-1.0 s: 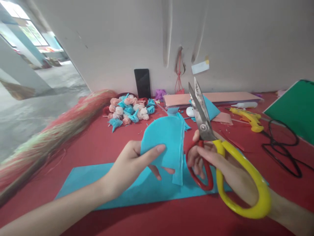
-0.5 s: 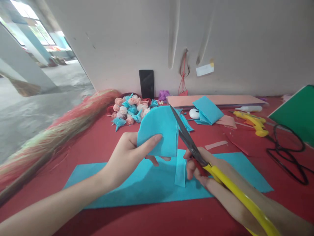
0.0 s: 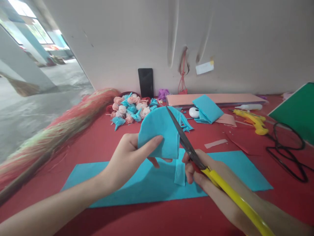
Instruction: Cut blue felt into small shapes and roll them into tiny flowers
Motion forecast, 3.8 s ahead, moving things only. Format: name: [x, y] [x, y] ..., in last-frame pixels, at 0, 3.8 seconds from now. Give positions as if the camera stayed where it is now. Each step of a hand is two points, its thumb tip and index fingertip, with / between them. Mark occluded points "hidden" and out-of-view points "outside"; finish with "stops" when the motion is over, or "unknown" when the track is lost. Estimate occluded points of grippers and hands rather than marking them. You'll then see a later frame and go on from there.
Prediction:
rounded folded blue felt piece: [159, 132] [165, 136]
left hand: [163, 139]/[171, 151] [167, 145]/[172, 164]

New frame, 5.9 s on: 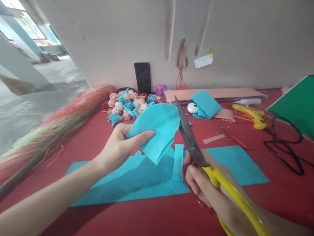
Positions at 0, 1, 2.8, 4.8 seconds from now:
scissors with yellow and red handles: [203, 165] [203, 158] [223, 130] [200, 165]
rounded folded blue felt piece: [157, 130] [156, 130] [183, 161] [143, 111]
right hand: [186, 163]/[181, 165] [187, 162]/[183, 160] [201, 148]/[199, 139] [189, 169]/[180, 163]

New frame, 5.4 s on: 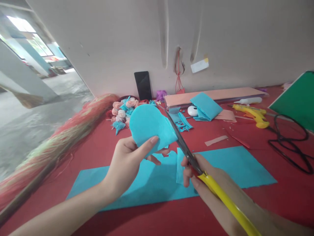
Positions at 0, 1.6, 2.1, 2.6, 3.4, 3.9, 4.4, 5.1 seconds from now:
scissors with yellow and red handles: [200, 171] [200, 172] [201, 168] [198, 166] [199, 171] [199, 165] [198, 157] [195, 145]
rounded folded blue felt piece: [152, 128] [156, 132] [157, 133] [157, 133] [158, 135] [155, 132] [152, 130] [167, 143]
left hand: [159, 140]/[164, 150] [163, 143]/[166, 152] [164, 143]/[166, 154] [163, 144]/[167, 152] [164, 146]/[168, 155] [161, 143]/[165, 154] [159, 139]/[160, 150] [173, 155]/[178, 164]
right hand: [190, 171]/[182, 171] [186, 173]/[180, 175] [187, 170]/[185, 176] [186, 169]/[182, 167] [185, 171]/[181, 172] [185, 169]/[181, 167] unknown

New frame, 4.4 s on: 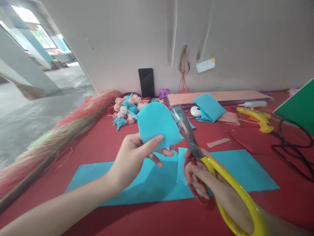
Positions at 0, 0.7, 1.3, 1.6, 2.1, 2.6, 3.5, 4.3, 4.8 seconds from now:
scissors with yellow and red handles: [204, 158] [203, 145] [221, 139] [220, 138] [230, 133] [232, 135] [235, 126] [220, 141] [205, 168]
rounded folded blue felt piece: [158, 127] [173, 141] [184, 167] [188, 169] [194, 166] [191, 162] [183, 157] [179, 155] [158, 138]
left hand: [166, 137]/[167, 148] [179, 154]/[184, 163] [174, 143]/[180, 149] [180, 150]/[170, 171] [182, 152]/[180, 177] [196, 176]/[199, 193] [167, 157]/[192, 159] [189, 163]/[191, 180] [165, 143]/[165, 157]

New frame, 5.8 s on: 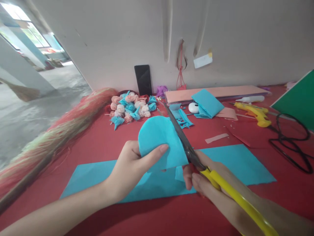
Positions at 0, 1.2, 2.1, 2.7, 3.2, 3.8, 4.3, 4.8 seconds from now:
scissors with yellow and red handles: [202, 168] [204, 167] [204, 162] [205, 157] [214, 130] [202, 160] [203, 162] [200, 159]
rounded folded blue felt piece: [161, 144] [156, 133] [160, 140] [160, 139] [172, 150] [164, 138] [165, 140] [162, 140]
left hand: [166, 148]/[164, 167] [160, 135]/[161, 152] [165, 143]/[166, 160] [165, 142]/[161, 158] [175, 154]/[168, 172] [170, 142]/[176, 163] [170, 144]/[177, 165] [168, 144]/[174, 166]
right hand: [188, 173]/[188, 179] [189, 169]/[184, 166] [191, 166]/[186, 166] [191, 160]/[189, 164] [196, 142]/[193, 143] [192, 166]/[184, 157] [193, 166]/[185, 161] [187, 169]/[181, 159]

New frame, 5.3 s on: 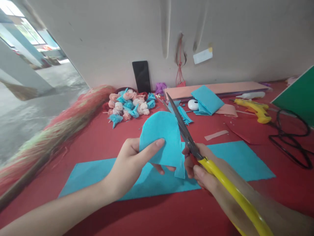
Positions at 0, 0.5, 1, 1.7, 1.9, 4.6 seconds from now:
scissors with yellow and red handles: [200, 157] [200, 158] [204, 135] [206, 139] [212, 134] [194, 163]
rounded folded blue felt piece: [161, 138] [162, 139] [164, 139] [177, 171] [180, 160] [135, 118]
left hand: [165, 142]/[172, 163] [166, 142]/[174, 163] [169, 144]/[174, 162] [180, 160]/[184, 135] [167, 138]/[186, 142] [135, 125]/[132, 134]
right hand: [185, 165]/[182, 162] [190, 165]/[183, 156] [193, 149]/[191, 153] [190, 163]/[193, 161] [192, 156]/[204, 167] [194, 200]/[167, 171]

